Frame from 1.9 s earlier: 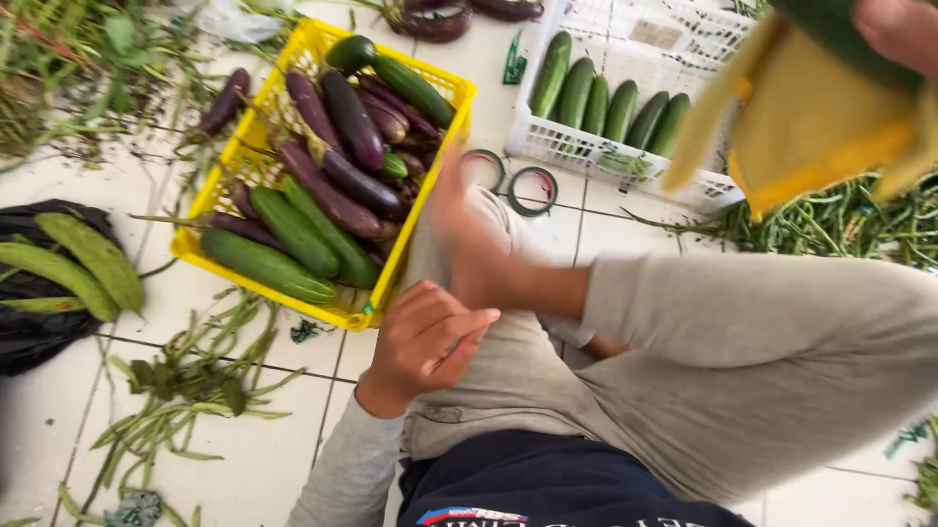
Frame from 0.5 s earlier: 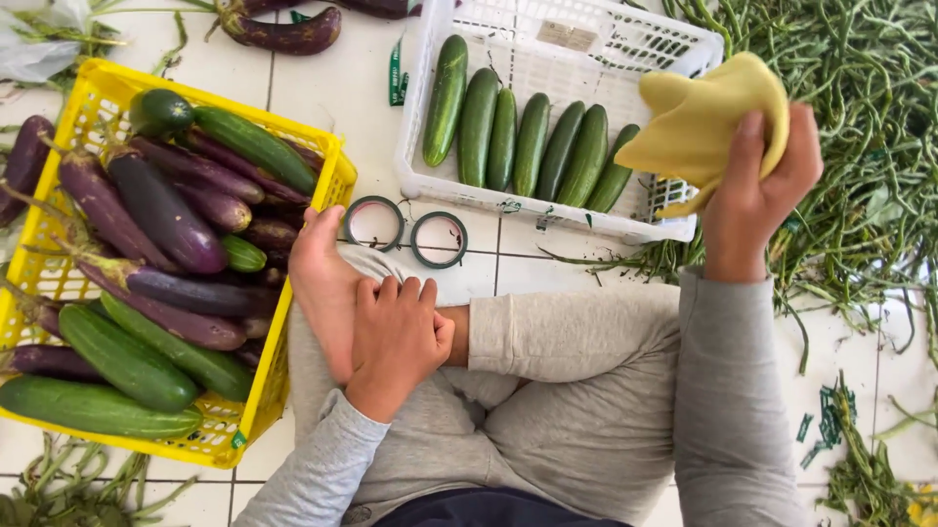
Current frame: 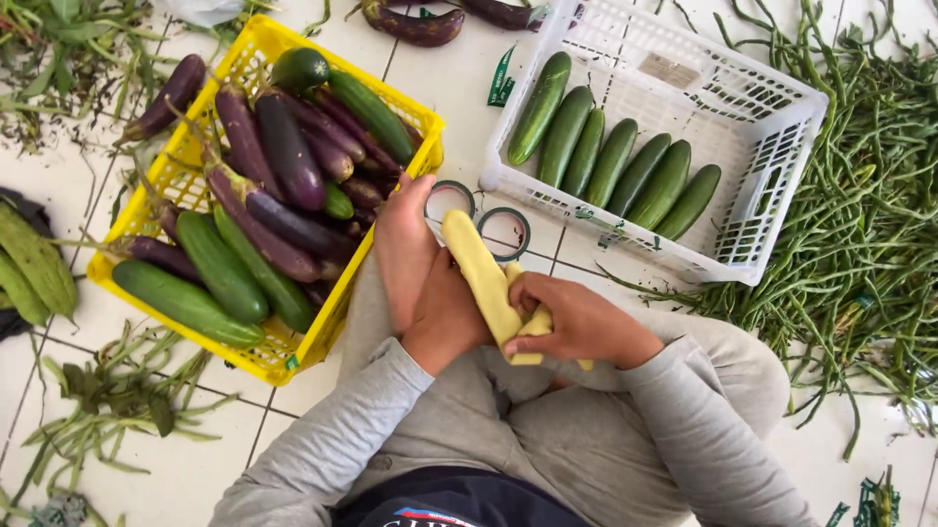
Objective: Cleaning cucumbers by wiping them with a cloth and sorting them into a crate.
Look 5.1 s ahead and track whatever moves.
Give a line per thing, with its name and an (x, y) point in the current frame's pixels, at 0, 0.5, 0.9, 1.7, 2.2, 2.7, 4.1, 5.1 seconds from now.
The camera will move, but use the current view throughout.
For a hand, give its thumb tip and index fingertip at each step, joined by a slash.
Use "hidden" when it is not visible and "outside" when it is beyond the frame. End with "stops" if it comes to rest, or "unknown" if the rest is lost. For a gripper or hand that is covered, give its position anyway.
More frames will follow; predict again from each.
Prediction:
yellow cloth: (495, 293) (500, 318) (494, 323) (412, 369) (516, 281) (690, 168) (614, 163) (643, 180)
large green cucumber: (185, 303) (185, 303) (177, 325) (175, 331) (335, 307) (632, 144) (541, 114) (630, 162)
left hand: (498, 300)/(489, 278) (299, 296)/(205, 262) (202, 336)/(106, 340) (210, 362)/(33, 376) (342, 361)/(224, 296) (648, 170)/(614, 79) (550, 63)/(517, 5) (657, 175)/(684, 96)
right hand: (506, 351)/(524, 310) (509, 353)/(504, 302) (507, 348)/(500, 310) (415, 412)/(420, 354) (520, 316)/(545, 280) (730, 155)/(724, 115) (613, 168)/(607, 177) (662, 158)/(632, 152)

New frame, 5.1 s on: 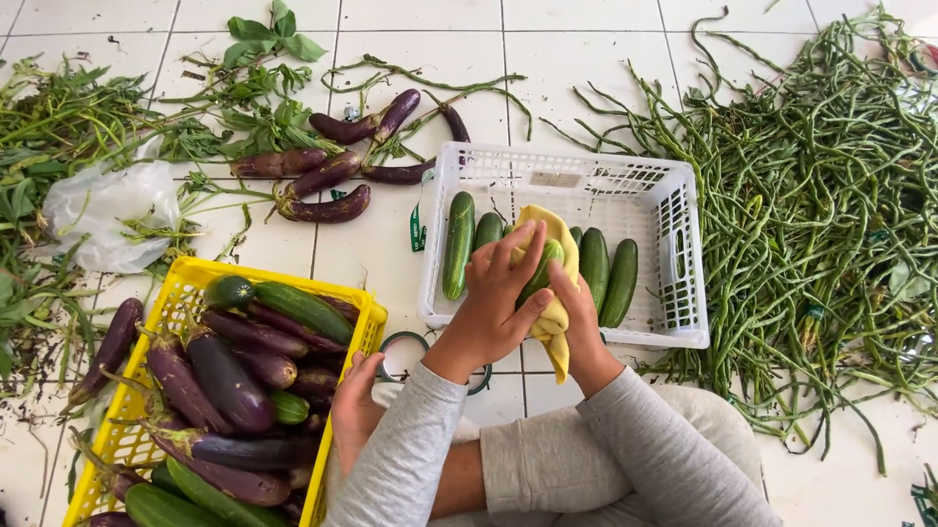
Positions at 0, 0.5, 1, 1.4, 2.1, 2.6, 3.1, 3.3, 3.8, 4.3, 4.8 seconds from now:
yellow cloth: (554, 285) (619, 220) (618, 261) (605, 253) (616, 224) (569, 254) (530, 300) (545, 287) (589, 268) (603, 245) (623, 249)
large green cucumber: (539, 272) (568, 266) (558, 281) (548, 283) (564, 277) (506, 252) (510, 263) (529, 266) (566, 258) (558, 279) (564, 278)
left hand: (554, 291)/(548, 224) (567, 318)/(549, 279) (543, 311)/(541, 276) (535, 313)/(530, 277) (552, 319)/(540, 289) (510, 253)/(479, 227) (530, 257)/(512, 240) (541, 259)/(528, 237) (552, 269)/(543, 269) (571, 310)/(541, 290) (567, 313)/(544, 295)
right hand: (560, 266)/(537, 264) (617, 227)/(611, 204) (645, 235)/(628, 230) (621, 229)/(609, 229) (635, 214)/(614, 202) (573, 223)/(565, 244) (549, 251)/(515, 284) (560, 253)/(533, 248) (603, 221)/(581, 216) (620, 224)/(618, 219) (650, 226)/(630, 214)

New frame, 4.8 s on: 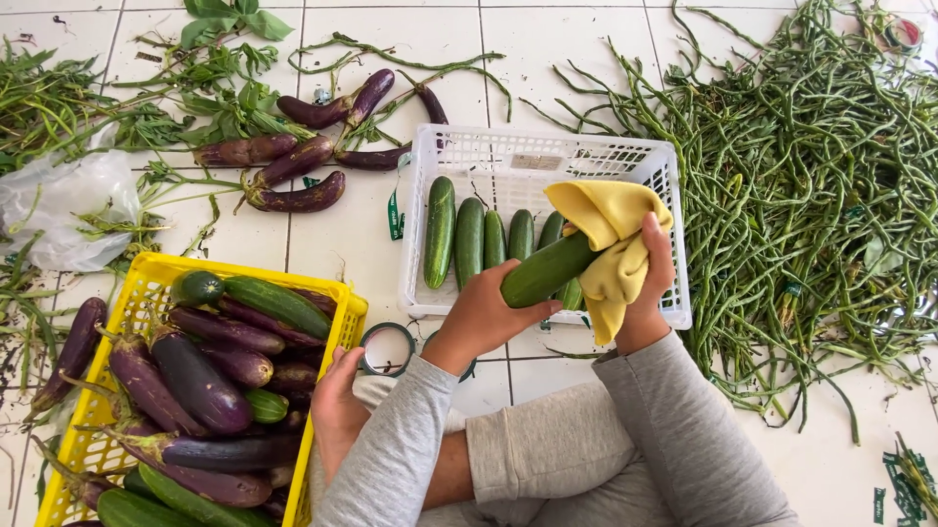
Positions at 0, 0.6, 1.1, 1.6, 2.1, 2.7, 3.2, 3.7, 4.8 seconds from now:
yellow cloth: (613, 239) (572, 238) (571, 238) (572, 232) (564, 235) (608, 230) (546, 255) (536, 283) (604, 241)
large green cucumber: (553, 268) (530, 265) (528, 265) (526, 260) (523, 259) (549, 265) (473, 224) (523, 246) (555, 275)
left hand: (556, 304)/(533, 285) (524, 295)/(498, 267) (525, 295)/(498, 266) (523, 287)/(500, 259) (513, 284)/(490, 251) (547, 307)/(530, 244) (474, 223)/(424, 182) (544, 266)/(512, 223) (541, 316)/(531, 272)
right hand: (640, 215)/(621, 202) (578, 215)/(575, 219) (575, 216)/(575, 220) (576, 212)/(574, 213) (570, 215)/(568, 218) (606, 235)/(617, 218) (562, 238)/(556, 267) (556, 233)/(518, 224) (603, 214)/(586, 205)

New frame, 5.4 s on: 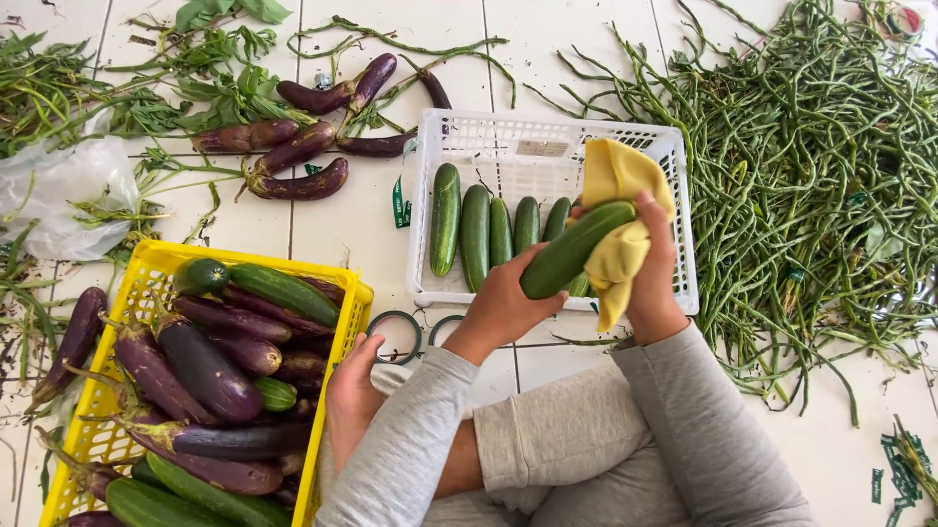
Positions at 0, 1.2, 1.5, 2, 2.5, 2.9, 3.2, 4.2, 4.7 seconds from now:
yellow cloth: (623, 220) (646, 197) (628, 201) (579, 219) (596, 248) (591, 221) (538, 243) (527, 231) (605, 216)
large green cucumber: (577, 249) (571, 237) (553, 226) (543, 245) (542, 274) (535, 236) (514, 242) (505, 252) (559, 236)
left hand: (563, 303)/(556, 253) (569, 278)/(545, 229) (551, 267)/(528, 222) (552, 272)/(530, 225) (553, 298)/(540, 260) (538, 255)/(520, 201) (535, 247)/(514, 205) (509, 267)/(495, 242) (548, 278)/(534, 222)
right hand: (651, 194)/(605, 184) (667, 173)/(644, 167) (623, 196)/(626, 205) (633, 207)/(588, 162) (620, 213)/(617, 219) (608, 178)/(603, 192) (551, 207)/(517, 227) (490, 246)/(507, 215) (617, 187)/(610, 171)

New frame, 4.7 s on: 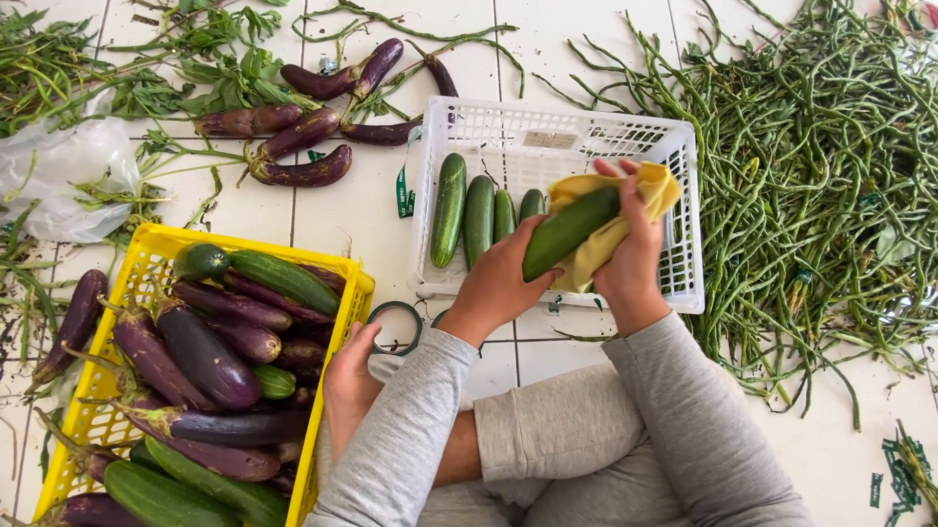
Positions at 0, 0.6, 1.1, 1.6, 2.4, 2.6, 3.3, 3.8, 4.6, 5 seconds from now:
yellow cloth: (619, 212) (592, 195) (595, 264) (580, 252) (588, 235) (594, 221) (501, 372) (516, 522) (538, 333) (523, 339)
large green cucumber: (570, 231) (531, 261) (554, 260) (581, 225) (546, 272) (548, 256) (537, 415) (539, 408) (542, 398) (527, 405)
left hand: (557, 274)/(545, 216) (551, 269)/(540, 228) (557, 293)/(560, 234) (557, 287)/(554, 228) (555, 281)/(553, 268) (452, 195)/(478, 199) (484, 144)/(473, 137) (486, 94)/(470, 114) outside/(237, 490) (356, 340)/(338, 332)
right hand: (632, 183)/(625, 166) (540, 245)/(516, 207) (595, 216)/(585, 206) (630, 232)/(654, 200) (612, 188)/(624, 191) (624, 185)/(628, 186) (480, 362)/(483, 257) outside/(457, 435) (555, 292)/(560, 273) (539, 295)/(545, 283)

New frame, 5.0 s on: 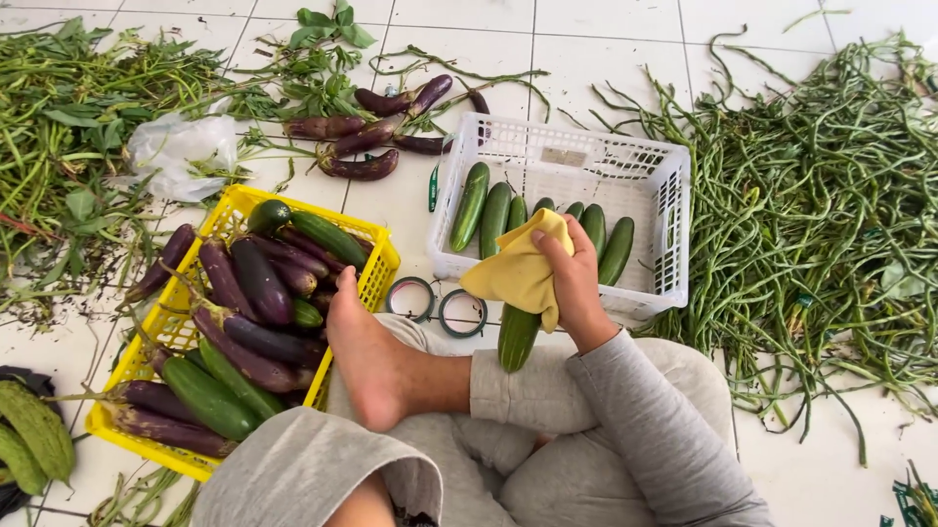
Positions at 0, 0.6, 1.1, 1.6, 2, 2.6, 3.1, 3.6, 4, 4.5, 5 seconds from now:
yellow cloth: (522, 269) (517, 275) (621, 216) (565, 245) (579, 229) (552, 234) (566, 199) (590, 192) (597, 224) (575, 227) (548, 245)
large green cucumber: (520, 324) (518, 329) (588, 258) (531, 221) (556, 260) (514, 205) (517, 207) (538, 200) (544, 230) (551, 208) (527, 206)
left hand: (395, 243)/(383, 234) (485, 254)/(460, 269) (550, 240)/(539, 167) (560, 248)/(560, 188) (567, 268)/(572, 227) (541, 222)/(538, 203) (543, 241)/(541, 215) (560, 231)/(554, 194) (554, 251)/(551, 227) (534, 241)/(539, 215) (522, 211)/(516, 183)
right hand: (536, 233)/(543, 227) (522, 240)/(532, 233) (667, 190)/(635, 193) (612, 199)/(593, 198) (606, 193)/(594, 207) (584, 194)/(578, 203) (594, 181)/(605, 186) (619, 166)/(639, 170) (636, 191)/(638, 205) (596, 172)/(604, 190) (564, 199)/(564, 228)

